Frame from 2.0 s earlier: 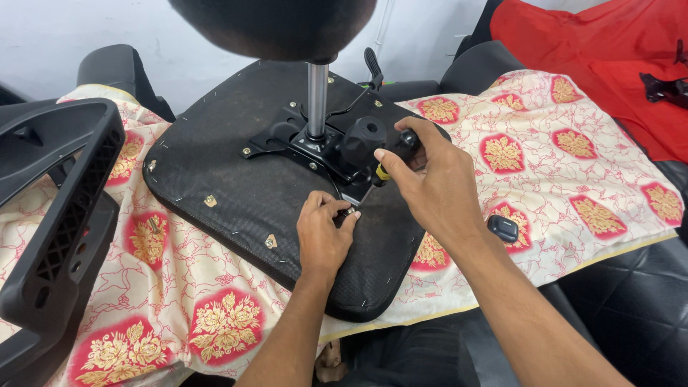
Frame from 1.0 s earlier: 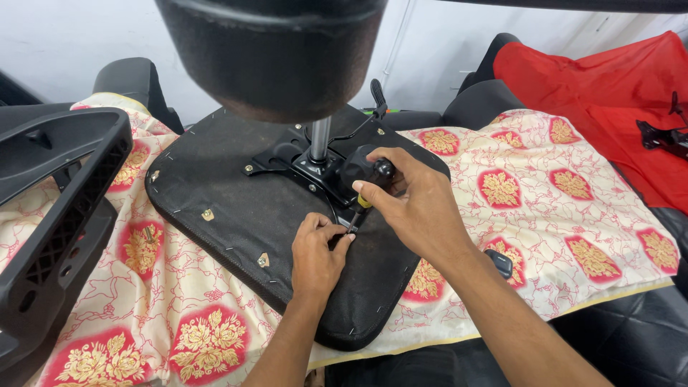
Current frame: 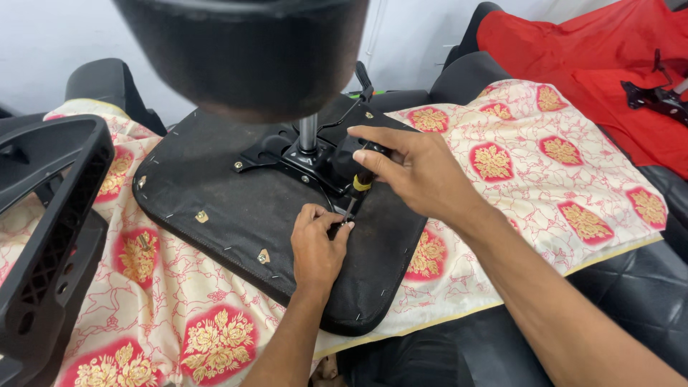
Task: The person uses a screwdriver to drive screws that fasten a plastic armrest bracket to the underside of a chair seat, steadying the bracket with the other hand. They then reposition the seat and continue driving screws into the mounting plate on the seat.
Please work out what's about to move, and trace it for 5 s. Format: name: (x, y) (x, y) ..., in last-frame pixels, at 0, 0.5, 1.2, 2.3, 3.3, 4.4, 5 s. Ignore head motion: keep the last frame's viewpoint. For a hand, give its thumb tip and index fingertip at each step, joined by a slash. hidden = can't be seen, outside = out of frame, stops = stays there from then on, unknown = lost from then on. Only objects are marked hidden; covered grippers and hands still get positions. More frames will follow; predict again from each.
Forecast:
right hand: (362, 160)/(356, 135) (340, 144)/(333, 181) (338, 139)/(338, 162) (327, 109)/(332, 139) (354, 174)/(334, 144) (375, 152)/(372, 126) (368, 145)/(372, 124)

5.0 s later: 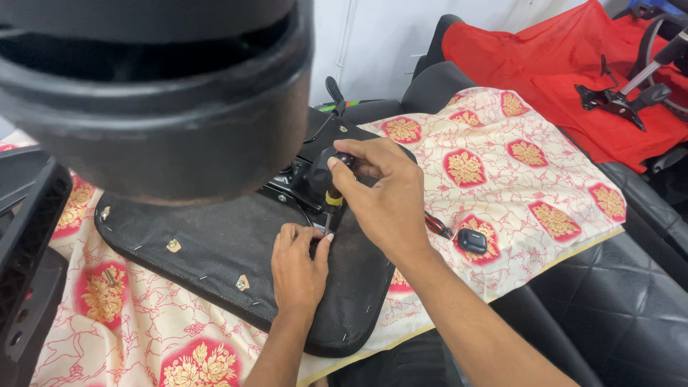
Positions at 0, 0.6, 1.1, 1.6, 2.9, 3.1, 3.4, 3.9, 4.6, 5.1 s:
black screwdriver with yellow collar: (334, 196) (340, 197) (330, 203) (334, 206) (335, 204) (338, 204) (345, 200) (346, 205) stops
right hand: (336, 164)/(338, 142) (349, 175)/(340, 141) (335, 180)/(325, 151) (323, 172)/(324, 161) (327, 183)/(345, 163) (328, 182)/(366, 175) (364, 184)/(343, 171) (345, 186)/(348, 164) (333, 202)/(345, 164) (343, 203)/(372, 191)

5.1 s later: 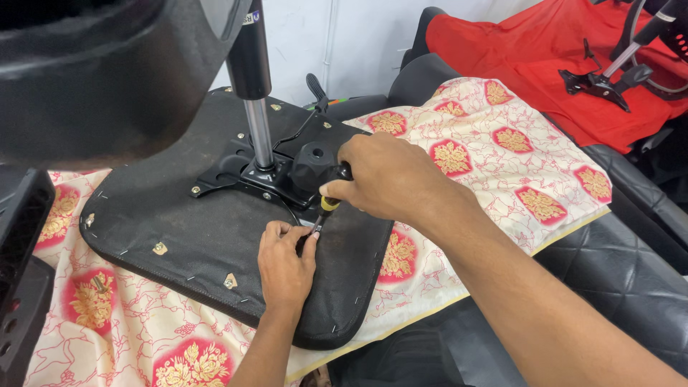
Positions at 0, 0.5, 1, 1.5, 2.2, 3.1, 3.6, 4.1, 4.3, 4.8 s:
black screwdriver with yellow collar: (330, 201) (330, 199) (329, 201) (330, 201) (330, 196) (315, 199) (314, 194) (306, 192) (302, 183) (313, 188)
right hand: (326, 194)/(356, 180) (324, 180)/(376, 192) (322, 185)/(354, 184) (311, 197)/(322, 149) (319, 180)/(366, 185) (303, 188)/(339, 173) (299, 179)/(339, 168) (296, 190)/(300, 170) (289, 195)/(300, 171) (305, 186)/(318, 158)

